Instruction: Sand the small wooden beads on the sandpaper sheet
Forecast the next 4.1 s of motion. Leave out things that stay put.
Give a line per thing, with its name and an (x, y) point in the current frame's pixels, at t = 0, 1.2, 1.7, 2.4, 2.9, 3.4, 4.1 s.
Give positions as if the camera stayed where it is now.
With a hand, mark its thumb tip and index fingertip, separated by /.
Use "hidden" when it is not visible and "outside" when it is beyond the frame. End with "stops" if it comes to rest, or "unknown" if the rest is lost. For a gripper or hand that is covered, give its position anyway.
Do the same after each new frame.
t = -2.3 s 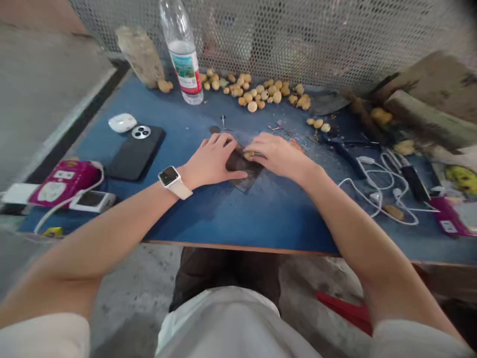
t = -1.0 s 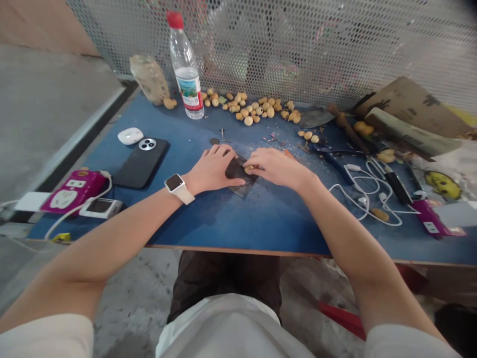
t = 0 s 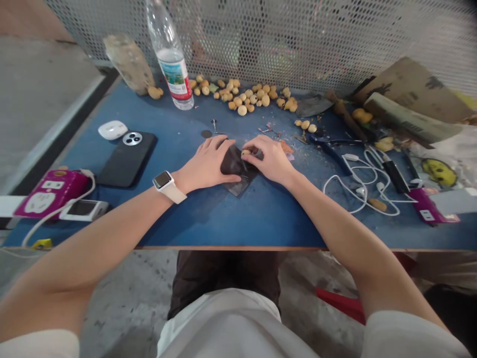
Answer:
left hand: (239, 179)/(236, 143) (240, 180)/(236, 151) (241, 180)/(237, 151) (242, 180)/(236, 149) (242, 180)/(238, 149) (243, 181)/(242, 153) (241, 144)/(242, 132)
right hand: (240, 153)/(242, 153) (239, 159)/(241, 159) (237, 159)/(239, 158) (241, 155)/(238, 153) (249, 164)/(246, 161) (240, 157)/(238, 156) (240, 157)/(242, 156)

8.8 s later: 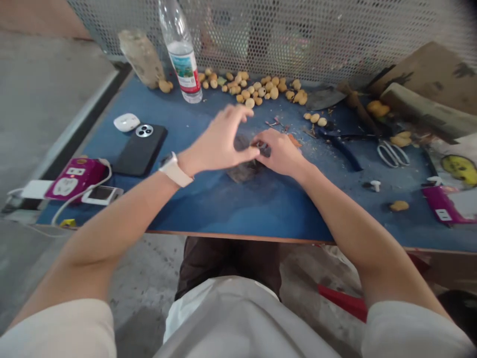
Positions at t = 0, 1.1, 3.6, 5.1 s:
small wooden bead: (255, 146) (250, 155) hidden (191, 160)

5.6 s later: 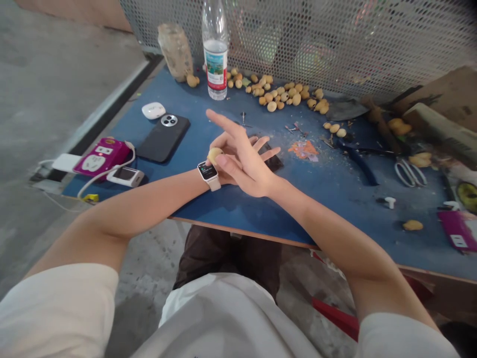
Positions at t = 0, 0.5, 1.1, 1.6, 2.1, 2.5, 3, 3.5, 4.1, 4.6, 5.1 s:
small wooden bead: (225, 142) (235, 130) (283, 138) (283, 136) (282, 135) (281, 134) (289, 137) (272, 157) stops

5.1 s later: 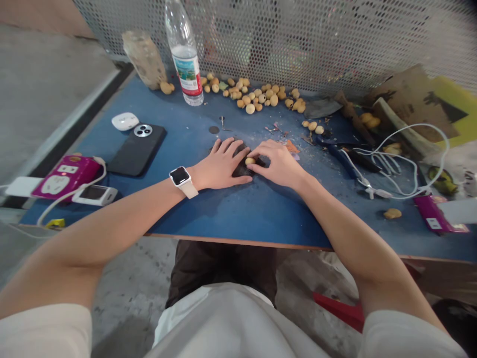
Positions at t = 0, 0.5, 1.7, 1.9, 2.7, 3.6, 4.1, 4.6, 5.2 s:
thin metal pin: (227, 130) (227, 130) (227, 130) (226, 131) (338, 140) hidden hidden hidden hidden
right hand: (248, 165)/(249, 165) (247, 165)/(249, 165) (239, 134)/(241, 134) (222, 131)/(225, 131) (335, 144)/(341, 138) (456, 213)/(466, 209) (434, 230)/(434, 225) (436, 224)/(441, 216) (271, 174)/(268, 161)

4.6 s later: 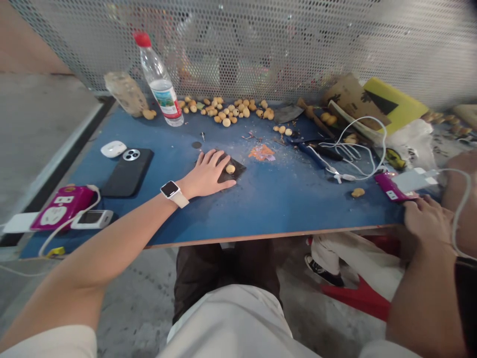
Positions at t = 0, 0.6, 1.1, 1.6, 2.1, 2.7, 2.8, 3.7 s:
right hand: (398, 196)/(403, 190) (252, 176)/(248, 165) (231, 173)/(229, 172) (231, 167)/(225, 167) (232, 172)/(231, 174) (230, 167)/(232, 169) (230, 166)/(232, 169) (230, 170)/(228, 168)

